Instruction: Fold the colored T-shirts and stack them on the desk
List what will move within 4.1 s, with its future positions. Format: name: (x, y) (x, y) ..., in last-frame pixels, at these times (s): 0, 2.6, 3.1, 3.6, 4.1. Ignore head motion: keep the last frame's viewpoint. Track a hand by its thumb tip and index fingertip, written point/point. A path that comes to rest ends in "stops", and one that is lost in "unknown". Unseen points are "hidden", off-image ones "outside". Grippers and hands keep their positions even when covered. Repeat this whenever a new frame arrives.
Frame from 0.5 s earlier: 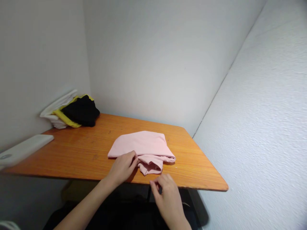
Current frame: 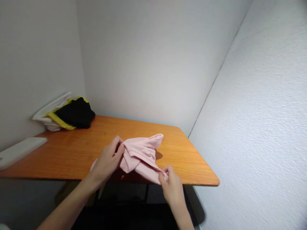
left hand: (128, 149)/(127, 152) (124, 123)/(124, 116) (118, 147)/(116, 140) (108, 128)/(101, 123) (121, 134)/(116, 128)
right hand: (160, 173)/(159, 176) (168, 133)/(169, 124) (168, 153)/(171, 148) (171, 141)/(175, 137) (174, 140)/(179, 137)

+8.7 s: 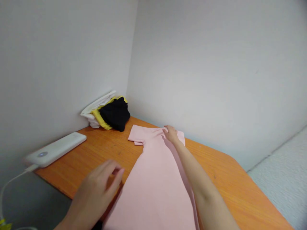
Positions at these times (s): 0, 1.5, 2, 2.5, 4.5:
pink T-shirt: (156, 176) (159, 171) (162, 178) (158, 181) outside
left hand: (120, 172)/(120, 176) (151, 122)/(147, 123) (163, 150)/(163, 143) (151, 146)/(160, 144) unknown
right hand: (164, 130)/(165, 127) (157, 147)/(162, 138) (183, 144)/(183, 139) (168, 149)/(168, 142) outside/(224, 220)

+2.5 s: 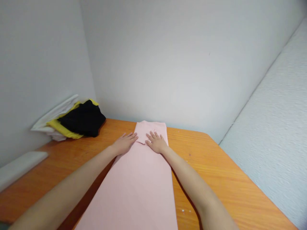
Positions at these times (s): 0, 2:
pink T-shirt: (140, 176) outside
right hand: (146, 143)/(147, 135) (214, 213)/(177, 194)

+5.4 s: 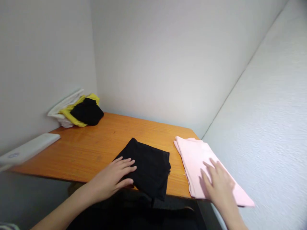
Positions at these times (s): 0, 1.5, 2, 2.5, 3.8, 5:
black T-shirt with round white logo: (146, 166) hidden (133, 170) (132, 168) (98, 152) (122, 159)

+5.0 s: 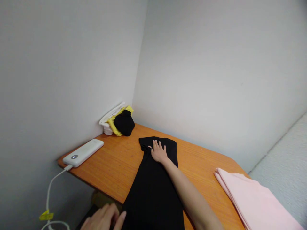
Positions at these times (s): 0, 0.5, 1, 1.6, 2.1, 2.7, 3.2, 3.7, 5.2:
black T-shirt with round white logo: (156, 182) (160, 176) (160, 171) (167, 175) (166, 191) (177, 212) outside (197, 215) (293, 224)
right hand: (150, 147)/(153, 141) (151, 149)/(156, 142) (147, 151)/(156, 142) (160, 146)/(159, 140) (165, 148)/(163, 141) outside/(170, 219) (204, 193)/(200, 203) (182, 195)/(184, 193) outside/(241, 205)

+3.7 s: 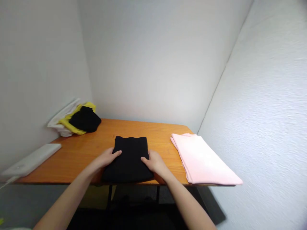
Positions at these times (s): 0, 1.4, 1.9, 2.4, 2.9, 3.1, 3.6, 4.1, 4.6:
black T-shirt with round white logo: (130, 158) (194, 148) (203, 159) stops
black T-shirt with red heart print: (85, 119) (85, 119) (85, 120) (119, 141) (122, 148) (130, 156) (135, 153) (144, 165) (137, 162)
right hand: (143, 159)/(146, 158) (188, 165)/(184, 151) unknown

